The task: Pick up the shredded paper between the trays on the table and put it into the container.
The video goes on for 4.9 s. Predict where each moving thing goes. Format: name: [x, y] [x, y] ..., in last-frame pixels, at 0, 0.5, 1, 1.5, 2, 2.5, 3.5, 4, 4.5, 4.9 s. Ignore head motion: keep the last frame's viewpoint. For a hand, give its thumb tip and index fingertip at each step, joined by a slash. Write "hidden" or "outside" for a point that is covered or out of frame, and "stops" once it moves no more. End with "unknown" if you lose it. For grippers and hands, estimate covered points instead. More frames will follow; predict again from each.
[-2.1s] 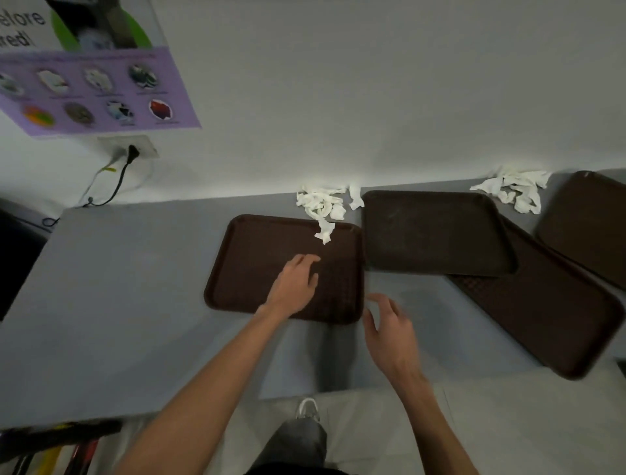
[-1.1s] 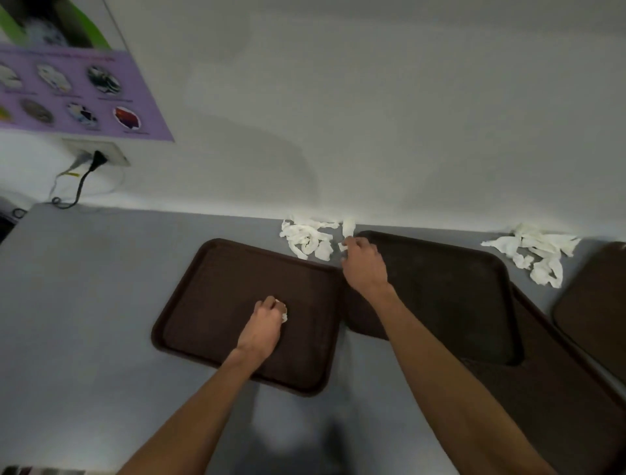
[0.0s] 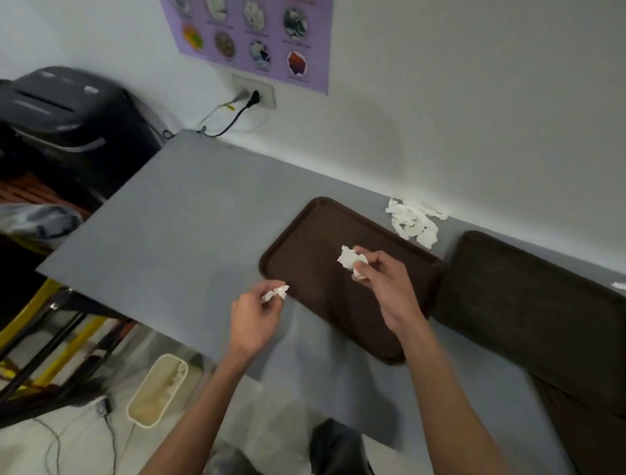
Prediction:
small white paper scrap: [277, 293] [36, 394] [21, 441] [121, 406] [167, 384] hidden hidden hidden hidden hidden
white paper strip: [351, 261] [124, 372] [108, 405] [160, 377] [168, 373] hidden hidden hidden hidden hidden
twisted white paper scrap: hidden hidden hidden hidden hidden hidden hidden hidden [412, 220] [422, 229]
left hand: [281, 296]/[285, 289] [66, 388]/[74, 380] [52, 434]/[43, 434] [132, 411]/[136, 405] [174, 384]/[177, 380] [101, 396]/[105, 384] [164, 347]/[171, 326] [326, 286]/[326, 267] [334, 280]/[328, 253] [331, 279]/[329, 253]
right hand: [357, 267]/[357, 267] [114, 380]/[113, 374] [105, 402]/[103, 402] [160, 376]/[158, 379] [167, 374]/[169, 373] [126, 382]/[119, 369] [265, 395]/[274, 372] [399, 295]/[402, 282] [395, 230]/[398, 229] [412, 225]/[414, 224]

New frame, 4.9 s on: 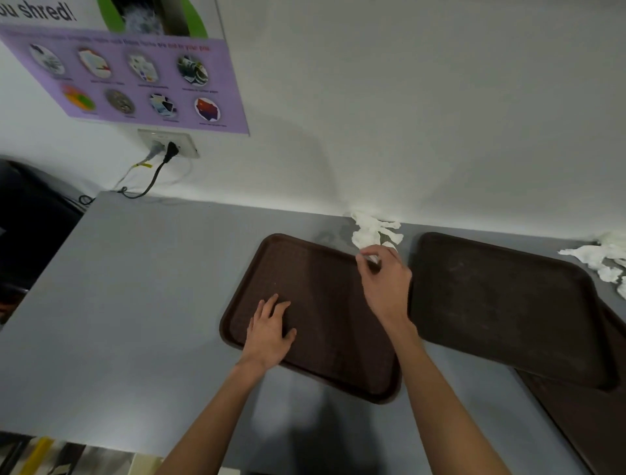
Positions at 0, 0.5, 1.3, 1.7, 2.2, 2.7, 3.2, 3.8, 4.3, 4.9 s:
twisted white paper scrap: [373, 258] [347, 296] [298, 302] [260, 329] [181, 429] outside outside hidden hidden hidden
small crumpled white paper piece: [388, 253] [388, 253] [386, 250] [381, 247] [160, 416] outside outside outside hidden hidden
left hand: [296, 329]/[288, 300] [328, 288]/[347, 290] [298, 325]/[303, 310] [260, 322]/[264, 321] [97, 432]/[122, 430] outside outside outside outside outside
right hand: [362, 256]/[364, 255] [345, 305]/[357, 301] [386, 255]/[384, 246] [377, 250]/[379, 244] [160, 419]/[161, 414] outside outside outside outside outside

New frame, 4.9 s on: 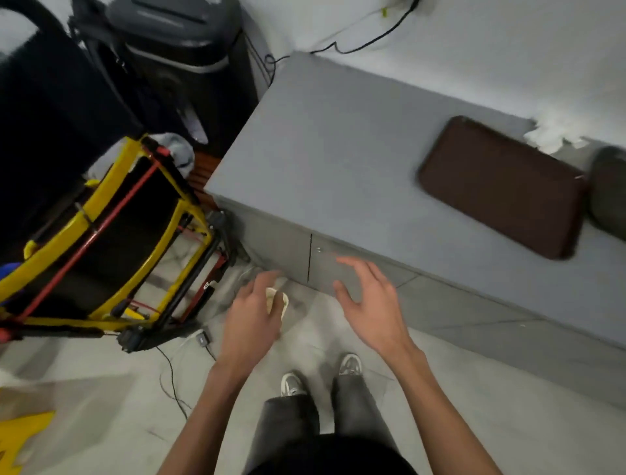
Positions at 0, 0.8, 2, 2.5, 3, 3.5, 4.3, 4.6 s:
crumpled white paper wad: [550, 138] [550, 138] [584, 131] [547, 166] [502, 163] [421, 197] [243, 334] [243, 341]
curled white paper scrap: hidden hidden hidden [589, 136] [550, 148] [481, 172] [283, 312] [274, 322]
left hand: [280, 296]/[279, 274] [493, 186]/[496, 173] [500, 175]/[490, 160] [557, 138]/[570, 149] [499, 148]/[517, 159] [430, 201]/[433, 187] [247, 336]/[245, 338] [247, 344]/[241, 338]
right hand: [338, 282]/[339, 259] [574, 211]/[576, 200] [611, 126]/[605, 121] [564, 163]/[556, 151] [543, 167]/[537, 156] [480, 183]/[473, 174] [286, 318]/[282, 314] [278, 329]/[274, 325]

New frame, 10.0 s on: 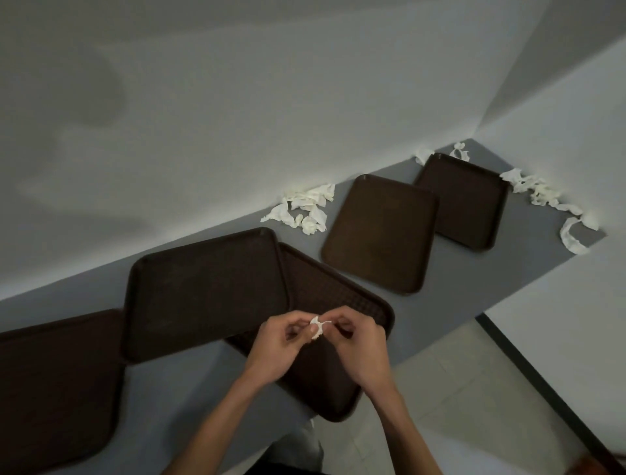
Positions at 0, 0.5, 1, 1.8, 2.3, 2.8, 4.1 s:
flat white paper scrap: [316, 327] [294, 283] [301, 289] [236, 345] outside outside outside
crumpled white paper piece: [314, 221] [314, 221] [310, 225] [270, 262] outside outside outside
left hand: [317, 329]/[321, 321] [295, 287]/[300, 277] [303, 293]/[304, 284] [240, 346]/[239, 336] outside outside outside
right hand: [324, 328]/[319, 323] [312, 267]/[311, 269] [324, 223]/[317, 222] [279, 256]/[267, 254] outside outside outside

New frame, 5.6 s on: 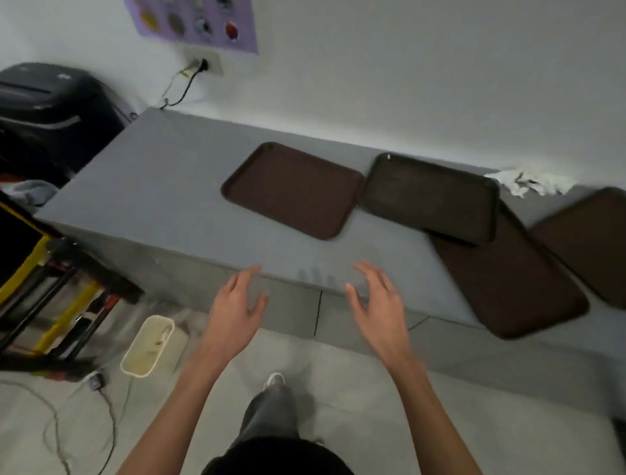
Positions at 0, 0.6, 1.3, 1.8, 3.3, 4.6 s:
pointed white paper scrap: [507, 179] [507, 179] [507, 179] [511, 178] [574, 195] [529, 189]
large white paper clump: [546, 182] [546, 182] [546, 182] [546, 182] [546, 182] [588, 152]
left hand: [264, 295]/[259, 269] [438, 230]/[440, 218] [529, 192]/[521, 178] [517, 192]/[506, 175] [576, 194]/[575, 191] [532, 186]/[531, 182]
right hand: [349, 286]/[354, 268] [529, 252]/[535, 242] [578, 241]/[578, 232] [584, 253]/[584, 239] [581, 206]/[587, 190] [595, 153]/[607, 157]

